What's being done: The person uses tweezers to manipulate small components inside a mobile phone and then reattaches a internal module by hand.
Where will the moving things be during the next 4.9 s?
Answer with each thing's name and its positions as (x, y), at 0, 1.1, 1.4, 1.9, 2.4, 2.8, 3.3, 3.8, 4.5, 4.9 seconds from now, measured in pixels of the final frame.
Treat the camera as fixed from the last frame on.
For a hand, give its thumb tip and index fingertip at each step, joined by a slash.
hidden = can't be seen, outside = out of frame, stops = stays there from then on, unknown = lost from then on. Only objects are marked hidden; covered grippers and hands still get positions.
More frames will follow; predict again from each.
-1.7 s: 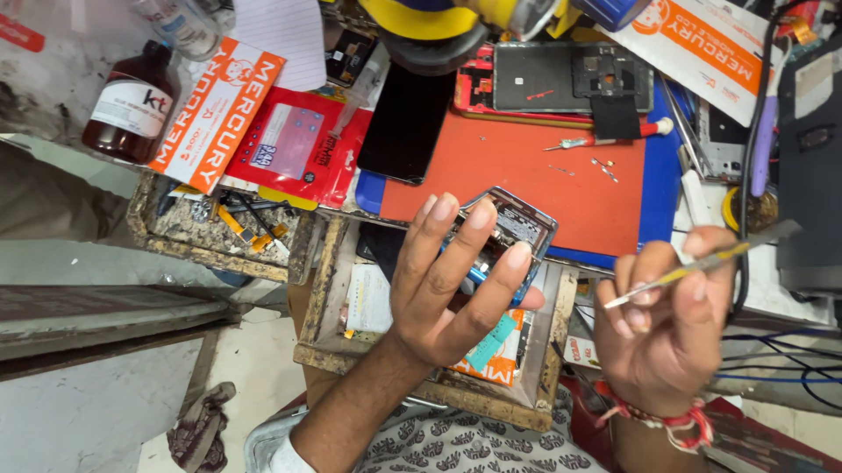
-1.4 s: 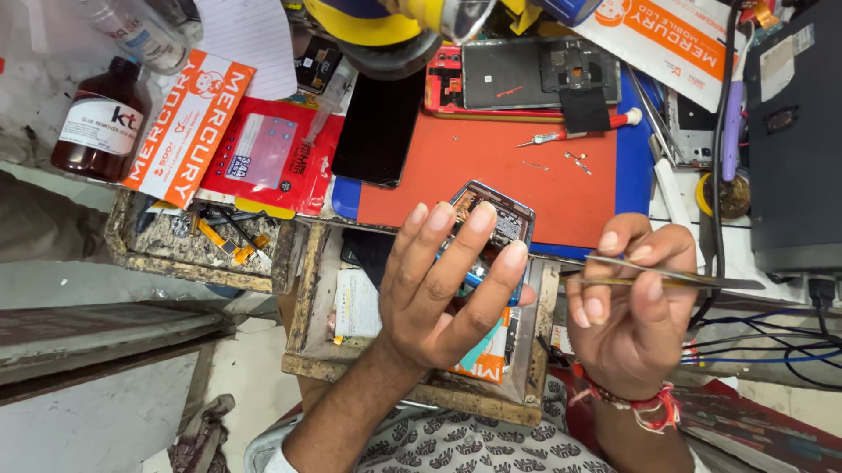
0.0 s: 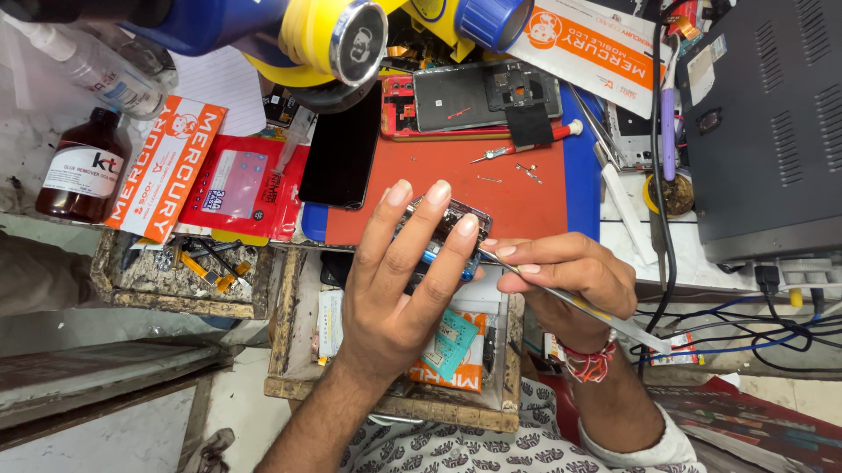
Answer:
opened blue smartphone: (445, 242) (448, 239) (446, 236) (477, 175) (477, 155) stops
metal tweezers: (575, 302) (574, 304) (576, 301) (608, 247) (617, 232) stops
left hand: (477, 260)/(472, 222) (475, 258)/(476, 220) (480, 254)/(477, 211) (486, 206)/(499, 147) (489, 186)/(502, 133) (489, 187)/(498, 134) (486, 186)/(500, 132) (484, 187)/(501, 133) (491, 186)/(501, 134) (491, 187)/(502, 136)
right hand: (500, 278)/(530, 266) (497, 279)/(527, 269) (497, 270)/(530, 262) (529, 218)/(563, 217) (536, 203)/(568, 204) stops

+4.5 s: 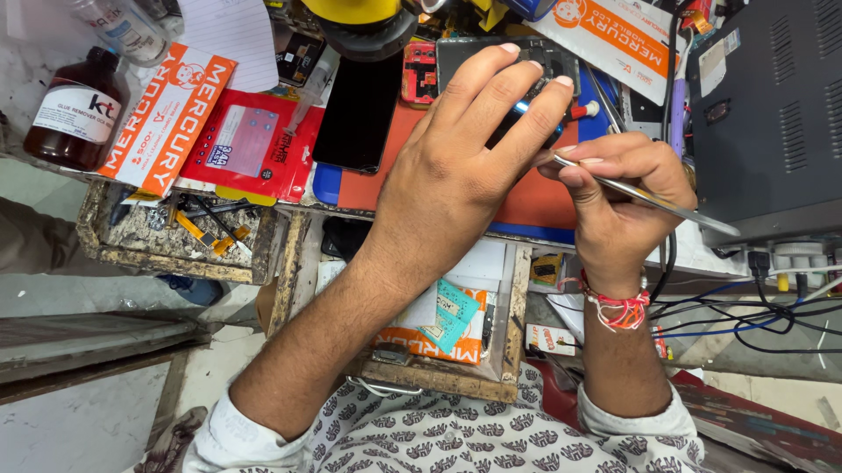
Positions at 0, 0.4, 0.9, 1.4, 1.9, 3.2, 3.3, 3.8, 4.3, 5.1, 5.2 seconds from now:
opened blue smartphone: (521, 110) (520, 112) (520, 114) (521, 115) (521, 117) (503, 146) (496, 159) (492, 200) (493, 201) (497, 189) (499, 177)
metal tweezers: (645, 196) (646, 197) (645, 197) (645, 198) (646, 200) (631, 227) (626, 222) (667, 268) (646, 254) (635, 238) (644, 228)
left hand: (529, 148)/(552, 90) (529, 148)/(553, 92) (522, 149)/(552, 94) (525, 151)/(555, 93) (521, 151)/(555, 97) (530, 172)/(547, 120) (523, 184)/(546, 130) (509, 224)/(521, 189) (511, 231)/(525, 191) (518, 213)/(539, 163) (522, 204)/(548, 146)
right hand: (567, 166)/(593, 172) (565, 168)/(594, 173) (565, 168)/(594, 175) (565, 170)/(594, 174) (565, 169)/(593, 176) (592, 216)/(620, 200) (591, 239)/(712, 171) (658, 281)/(609, 258) (573, 241)/(585, 231) (538, 210)/(551, 197) (544, 201)/(558, 188)

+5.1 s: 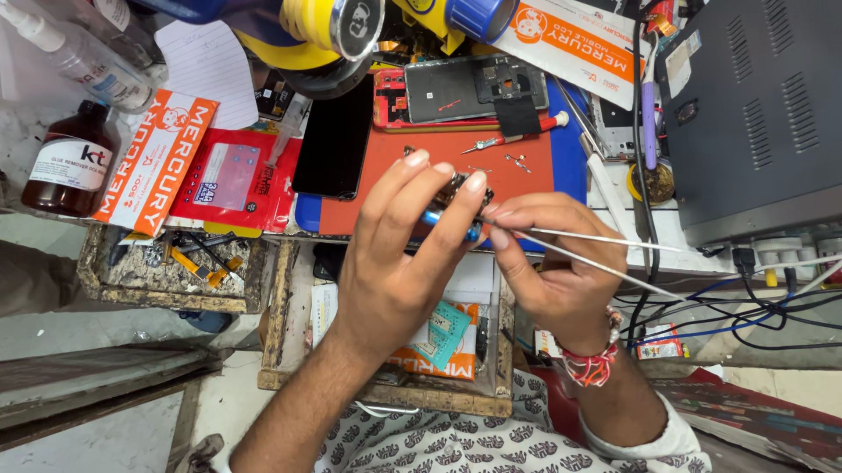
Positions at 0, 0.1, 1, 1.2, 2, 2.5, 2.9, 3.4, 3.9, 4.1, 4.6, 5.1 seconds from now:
opened blue smartphone: (447, 210) (448, 198) (466, 152) (466, 147) stops
metal tweezers: (588, 250) (596, 238) (629, 178) (631, 169) stops
left hand: (474, 230)/(481, 184) (476, 221)/(486, 167) (457, 184)/(498, 112) (456, 182)/(505, 100) (472, 175)/(508, 100) (472, 174)/(507, 98) (471, 176)/(509, 100) (473, 175)/(504, 108) (472, 177)/(510, 102) (472, 177)/(509, 99) (471, 178)/(505, 110) (470, 177)/(505, 108)
right hand: (495, 225)/(504, 213) (500, 217)/(510, 204) (518, 173)/(537, 166) (518, 169)/(536, 160) (522, 166)/(540, 160) stops

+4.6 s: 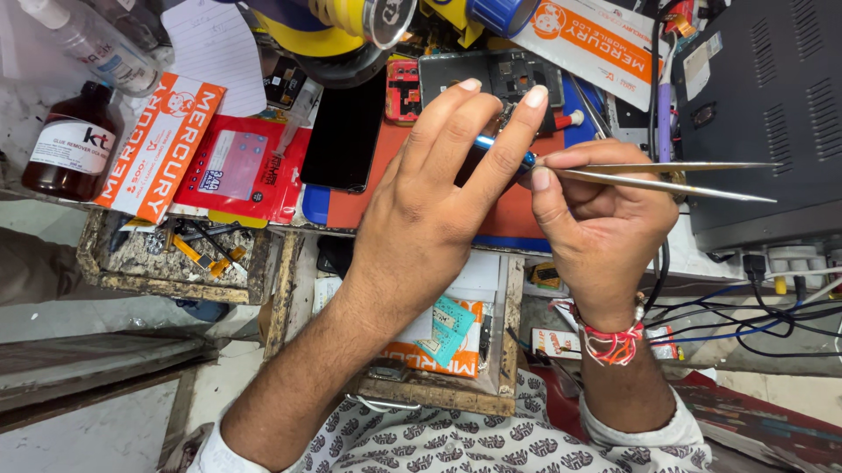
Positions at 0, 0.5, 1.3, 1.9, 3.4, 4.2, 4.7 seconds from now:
opened blue smartphone: (489, 146) (489, 145) (489, 141) (490, 141) (436, 252) (431, 264) (433, 265)
metal tweezers: (655, 176) (655, 175) (653, 171) (653, 173) (538, 369) (512, 391) (516, 388)
left hand: (488, 178)/(529, 110) (488, 177)/(529, 109) (486, 182)/(535, 105) (490, 178)/(531, 109) (462, 325)/(328, 282) (450, 351)/(324, 306) (456, 337)/(400, 334)
right hand: (542, 170)/(562, 163) (541, 169)/(562, 162) (541, 166)/(560, 160) (541, 167)/(563, 160) (473, 314)/(486, 301) (467, 338)/(473, 320) (466, 336)/(473, 320)

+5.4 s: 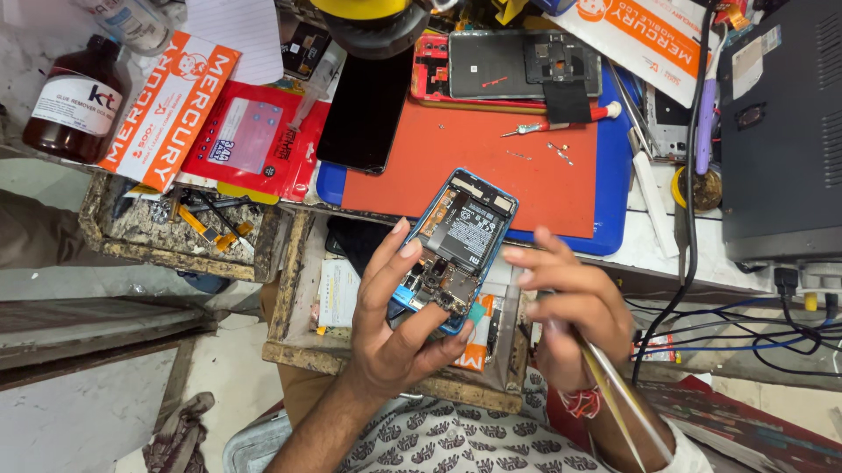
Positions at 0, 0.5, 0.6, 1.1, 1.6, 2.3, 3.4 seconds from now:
opened blue smartphone: (454, 250) (454, 249) (454, 248) (447, 244) (444, 244) (426, 234) (430, 231)
metal tweezers: (608, 384) (537, 333) (536, 332) (531, 333) (532, 334) (505, 325) (495, 319)
left hand: (474, 328)/(443, 303) (469, 321)/(433, 302) (468, 320)/(427, 304) (470, 322)/(429, 302) (465, 320)/(423, 302) (432, 305)/(384, 267) (435, 301)/(395, 268)
right hand: (548, 304)/(540, 308) (472, 297)/(478, 270) (469, 301)/(474, 270) (461, 305)/(464, 270) (463, 298)/(458, 267) (440, 275)/(438, 245) (449, 257)/(433, 247)

